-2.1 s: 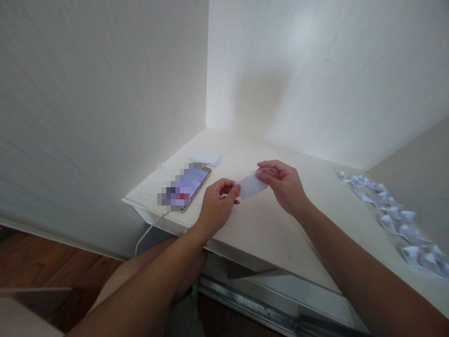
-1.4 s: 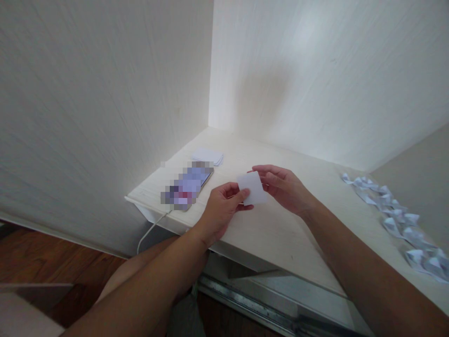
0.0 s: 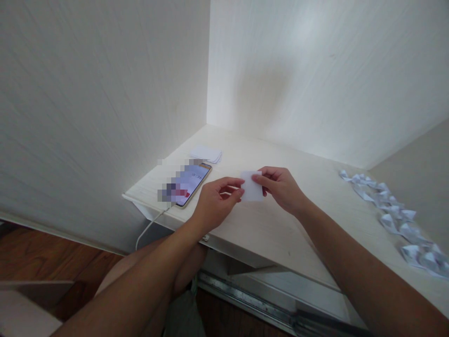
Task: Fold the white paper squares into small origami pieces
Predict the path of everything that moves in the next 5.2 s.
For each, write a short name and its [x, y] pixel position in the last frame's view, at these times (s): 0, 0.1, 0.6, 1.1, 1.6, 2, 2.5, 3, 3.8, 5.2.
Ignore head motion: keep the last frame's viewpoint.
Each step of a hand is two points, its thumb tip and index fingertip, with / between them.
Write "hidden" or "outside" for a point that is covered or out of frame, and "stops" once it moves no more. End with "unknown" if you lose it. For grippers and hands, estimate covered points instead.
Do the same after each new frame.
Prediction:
white paper square: [252, 185] [252, 185] [243, 180] [243, 179] [244, 182] [243, 179] [247, 176] [250, 181] [245, 181] [243, 183]
left hand: [245, 190]/[246, 183] [246, 192]/[246, 182] [236, 182]/[237, 178] [241, 181]/[242, 178] [244, 184]/[247, 182] [246, 187]/[248, 185] [244, 186]/[245, 185] [241, 182]/[241, 179] [242, 179]/[238, 175] [243, 180]/[237, 175]
right hand: [250, 175]/[255, 184] [250, 175]/[255, 184] [249, 181]/[248, 179] [247, 184]/[246, 180] [247, 184]/[244, 181] [249, 184]/[245, 182] [246, 181]/[253, 190] [241, 184]/[245, 185] [243, 184]/[246, 174] [247, 181]/[248, 176]

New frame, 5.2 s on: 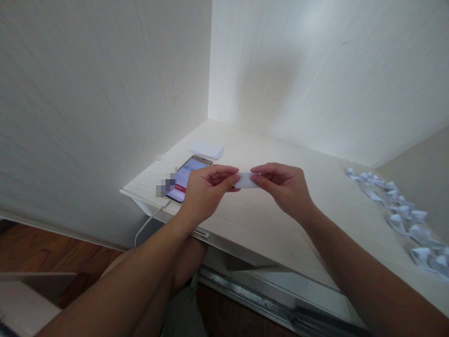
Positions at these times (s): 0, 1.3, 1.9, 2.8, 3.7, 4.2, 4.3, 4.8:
white paper square: [245, 180] [244, 183] [243, 186] [244, 193] [243, 200] [246, 185] stops
left hand: [245, 176]/[239, 171] [242, 178]/[239, 175] [240, 180]/[240, 180] [240, 184]/[243, 185] [241, 190]/[243, 191] [247, 189]/[237, 186] [245, 186]/[238, 186] [239, 184]/[234, 185]
right hand: [249, 177]/[250, 172] [249, 181]/[248, 176] [246, 184]/[244, 180] [241, 186]/[243, 188] [241, 191]/[248, 202] [248, 180]/[254, 192] stops

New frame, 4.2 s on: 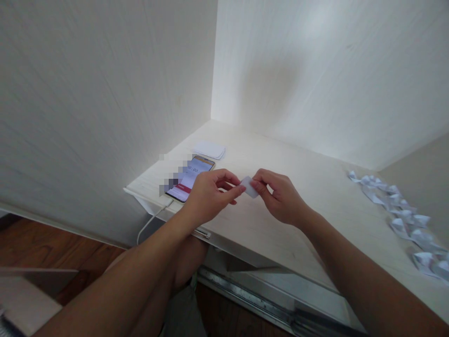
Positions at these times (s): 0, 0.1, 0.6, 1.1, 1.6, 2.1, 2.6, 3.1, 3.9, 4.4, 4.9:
left hand: [250, 190]/[240, 187] [248, 187]/[241, 187] [242, 185]/[237, 186] [244, 182]/[244, 188] [249, 184]/[249, 190] [249, 187]/[251, 196] [247, 186]/[252, 194] [250, 185]/[250, 192] [249, 183]/[240, 192] [247, 180]/[241, 188] [246, 180]/[243, 191]

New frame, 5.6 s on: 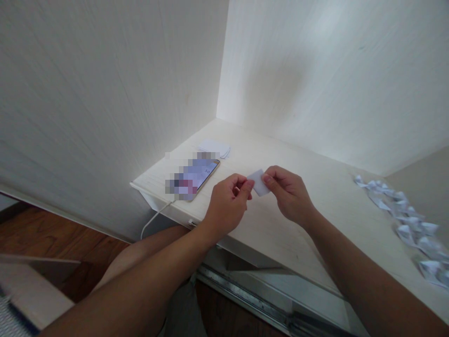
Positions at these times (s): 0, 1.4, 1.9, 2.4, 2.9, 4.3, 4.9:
left hand: [254, 180]/[250, 191] [256, 186]/[250, 196] [256, 187]/[251, 195] [257, 188]/[254, 195] [255, 189]/[253, 197] [260, 195]/[255, 200] [260, 194]/[256, 198]

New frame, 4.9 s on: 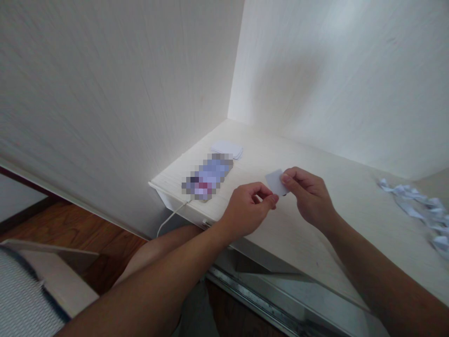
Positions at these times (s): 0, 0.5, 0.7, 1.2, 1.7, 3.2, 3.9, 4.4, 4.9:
left hand: [277, 197]/[274, 201] [277, 194]/[275, 198] [274, 193]/[271, 199] [272, 190]/[269, 197] [271, 189]/[270, 195] [264, 183]/[262, 192] stops

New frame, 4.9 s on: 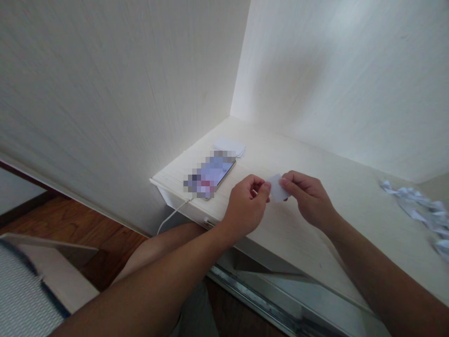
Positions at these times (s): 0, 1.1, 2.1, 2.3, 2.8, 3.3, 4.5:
white paper square: [277, 188] [277, 189] [273, 185] [272, 183] [274, 186] [287, 200] [278, 200]
left hand: [270, 182]/[268, 190] [269, 183]/[268, 190] [266, 179]/[264, 187] [265, 177]/[264, 183] [269, 180]/[275, 175] [287, 191]/[294, 190] [285, 205]/[290, 186]
right hand: [278, 178]/[282, 193] [278, 179]/[282, 193] [276, 181]/[278, 190] [280, 176]/[278, 188] [282, 180]/[276, 185] [293, 192]/[277, 183] [284, 205]/[277, 187]

